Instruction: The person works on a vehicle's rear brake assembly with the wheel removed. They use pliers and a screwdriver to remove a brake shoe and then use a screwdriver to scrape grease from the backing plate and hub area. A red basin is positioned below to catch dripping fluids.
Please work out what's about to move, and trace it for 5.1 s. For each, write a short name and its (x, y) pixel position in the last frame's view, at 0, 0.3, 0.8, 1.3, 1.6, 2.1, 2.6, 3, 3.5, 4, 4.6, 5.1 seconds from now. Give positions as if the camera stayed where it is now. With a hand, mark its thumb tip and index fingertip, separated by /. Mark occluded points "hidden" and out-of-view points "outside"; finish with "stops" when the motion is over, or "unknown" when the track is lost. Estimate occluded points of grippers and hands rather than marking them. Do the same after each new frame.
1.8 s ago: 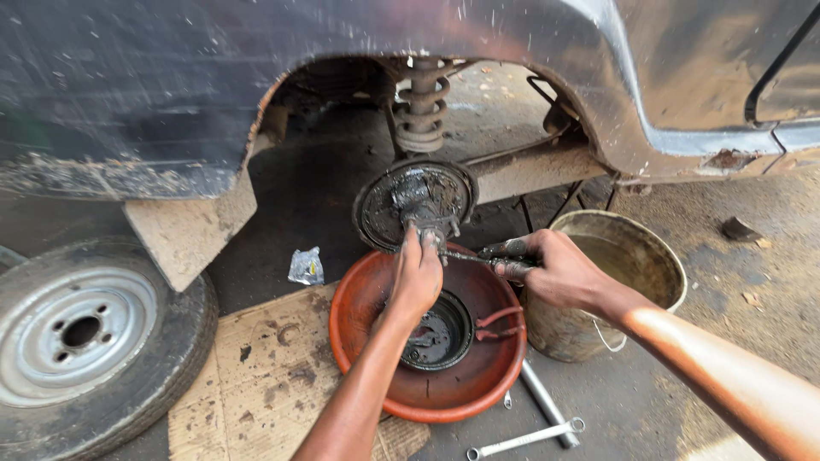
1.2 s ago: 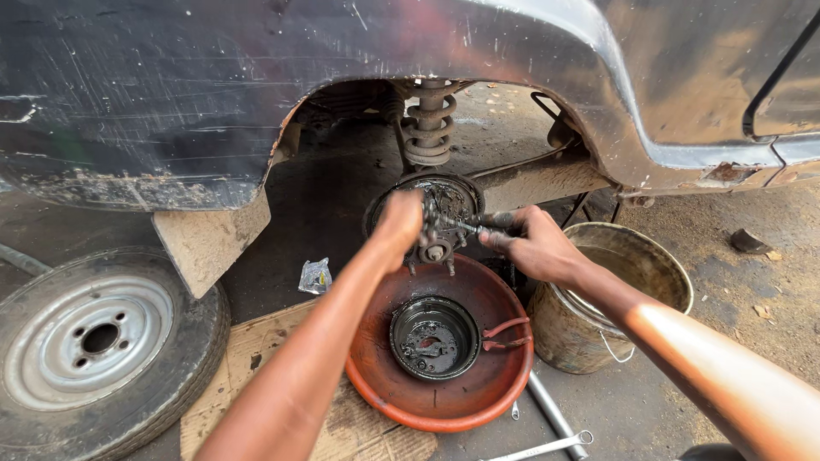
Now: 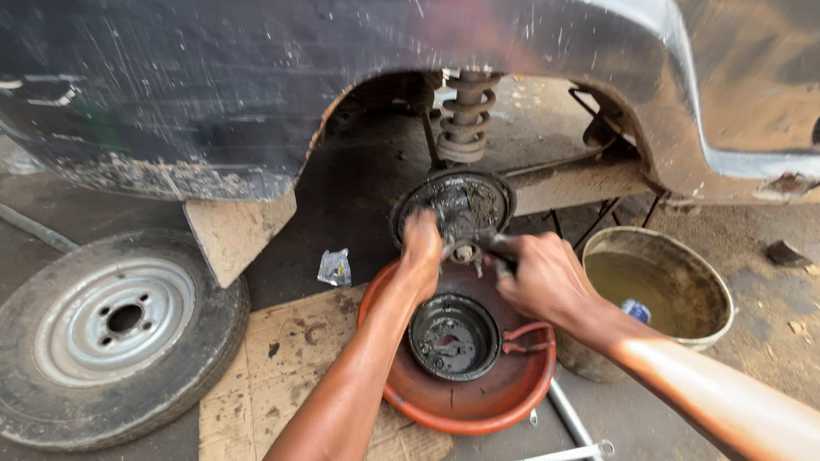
black-handled screwdriver: (489, 246) (486, 240) (475, 233) (468, 235) (478, 237) (479, 237) (483, 231) (492, 227) (523, 227) (559, 244) (560, 237) (530, 234)
left hand: (429, 214)/(428, 208) (419, 194)/(415, 187) (413, 190)/(418, 191) (412, 188)/(428, 194) (416, 192)/(428, 198) (416, 184)/(436, 189) (420, 187)/(444, 191) (437, 190)/(464, 190) (478, 196)/(483, 208) (505, 236)/(486, 242) (498, 228)/(474, 234) (483, 209)/(477, 193)
right hand: (500, 262)/(488, 251) (478, 246)/(480, 233) (479, 245)/(477, 227) (476, 251)/(473, 232) (486, 255)/(484, 236) (470, 239)/(481, 219) (484, 242)/(487, 232) (494, 239)/(497, 225) (523, 240)/(525, 254) (562, 253)/(569, 256) (562, 241)/(563, 257) (527, 234)/(528, 258)

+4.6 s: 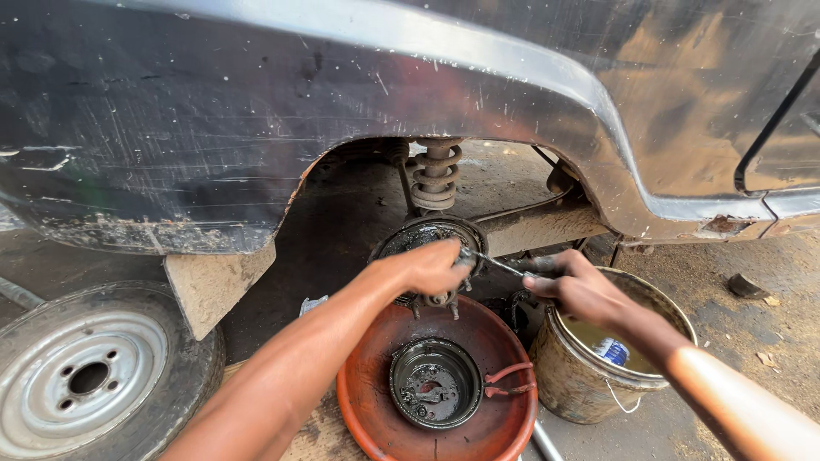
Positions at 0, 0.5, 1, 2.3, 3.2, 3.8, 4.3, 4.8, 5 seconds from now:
black-handled screwdriver: (525, 275) (498, 274) (470, 284) (454, 279) (469, 279) (500, 271) (487, 281) (488, 278) (491, 285)
left hand: (469, 269)/(447, 275) (454, 251)/(448, 236) (438, 256)/(438, 248) (442, 253)/(441, 248) (438, 252)/(433, 247) (442, 253)/(437, 244) (436, 255)/(432, 251) stops
right hand: (526, 279)/(529, 294) (495, 273)/(497, 297) (465, 284)/(457, 301) (447, 284)/(440, 286) (457, 282)/(460, 289) (493, 276)/(497, 267) (479, 282)/(490, 271) (484, 283)/(482, 285) (485, 290)/(485, 299)

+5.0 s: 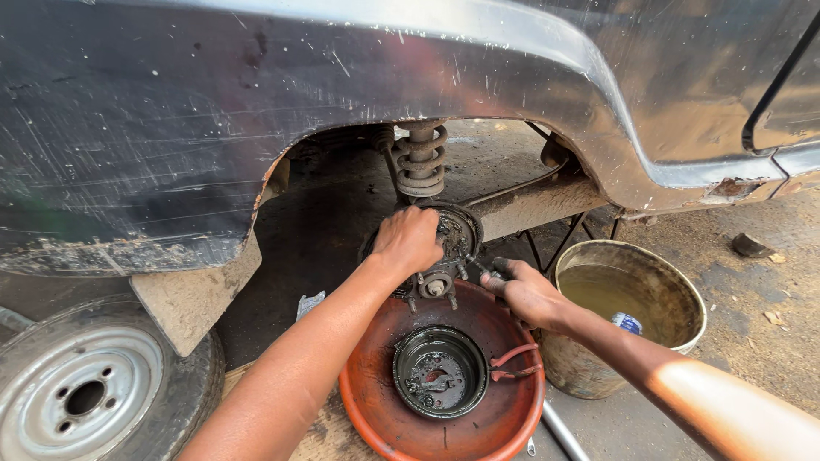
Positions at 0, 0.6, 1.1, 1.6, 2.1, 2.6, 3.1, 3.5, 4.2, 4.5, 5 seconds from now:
black-handled screwdriver: (488, 270) (463, 268) (458, 271) (484, 198) (517, 255) (525, 256) (501, 263) (487, 268) (490, 265) (487, 262) (470, 252)
left hand: (427, 244)/(424, 235) (430, 242)/(427, 235) (431, 243)/(428, 237) (441, 243)/(433, 228) (442, 237)/(454, 218) (463, 215)/(462, 209) (425, 221)/(430, 224) (421, 219)/(431, 231) (424, 233)/(415, 212) (432, 230)/(420, 214) (426, 205)/(419, 198)
right hand: (482, 277)/(483, 285) (459, 273)/(473, 271) (448, 278)/(466, 273) (474, 208)/(488, 207) (512, 263)/(527, 254) (515, 262)/(530, 239) (494, 269)/(503, 251) (478, 274)/(484, 277) (485, 274)/(498, 280) (488, 271)/(491, 260) (460, 259)/(468, 243)

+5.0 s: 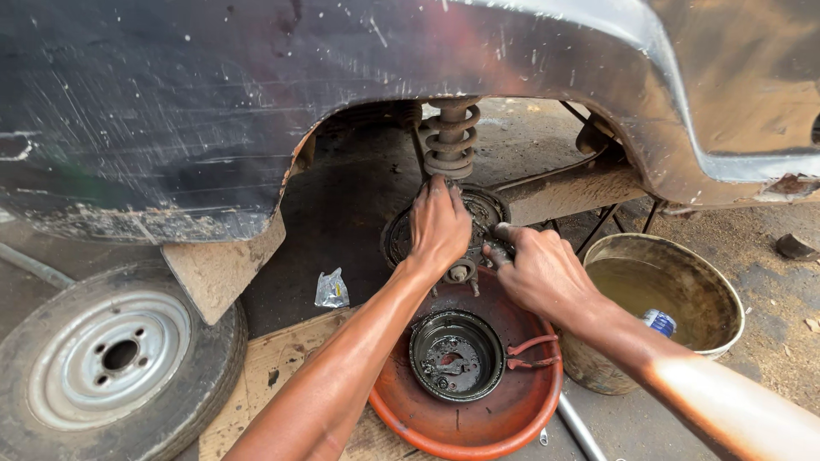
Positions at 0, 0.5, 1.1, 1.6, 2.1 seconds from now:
black-handled screwdriver: (498, 241) (487, 242) (498, 234) (498, 230) (515, 239)
left hand: (453, 190)/(446, 182) (454, 189)/(448, 184) (462, 187)/(451, 178) (472, 200)/(468, 208) (482, 214)/(481, 224)
right hand: (487, 247)/(496, 232) (481, 247)/(496, 234) (489, 240)/(499, 245) (495, 238)/(500, 219) (502, 244)/(507, 244)

